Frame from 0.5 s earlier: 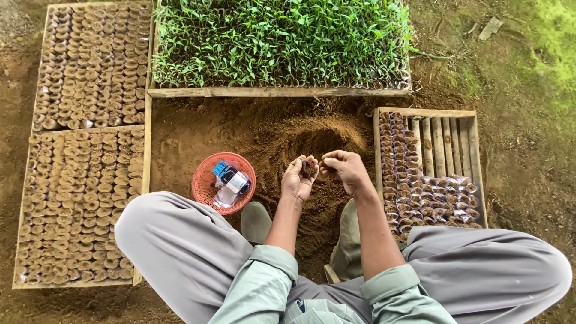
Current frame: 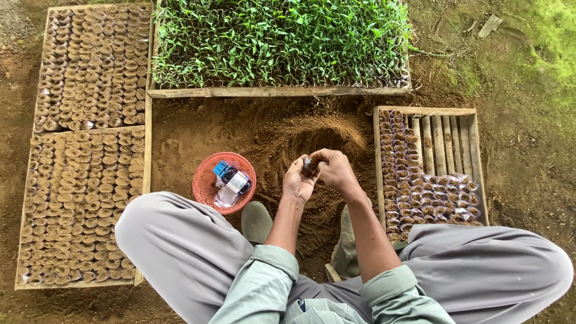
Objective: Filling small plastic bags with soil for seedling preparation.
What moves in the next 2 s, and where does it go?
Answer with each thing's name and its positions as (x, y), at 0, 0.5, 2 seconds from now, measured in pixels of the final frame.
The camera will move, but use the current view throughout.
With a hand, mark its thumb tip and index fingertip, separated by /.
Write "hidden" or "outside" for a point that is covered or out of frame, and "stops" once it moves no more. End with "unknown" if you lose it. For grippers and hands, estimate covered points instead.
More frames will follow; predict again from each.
small soil-filled plastic bag: (309, 166) (313, 166) (319, 156)
left hand: (299, 158)/(303, 156) (303, 157)/(310, 154) (310, 152)/(316, 144)
right hand: (321, 166)/(308, 160) (316, 160)/(315, 154) (322, 148)/(324, 161)

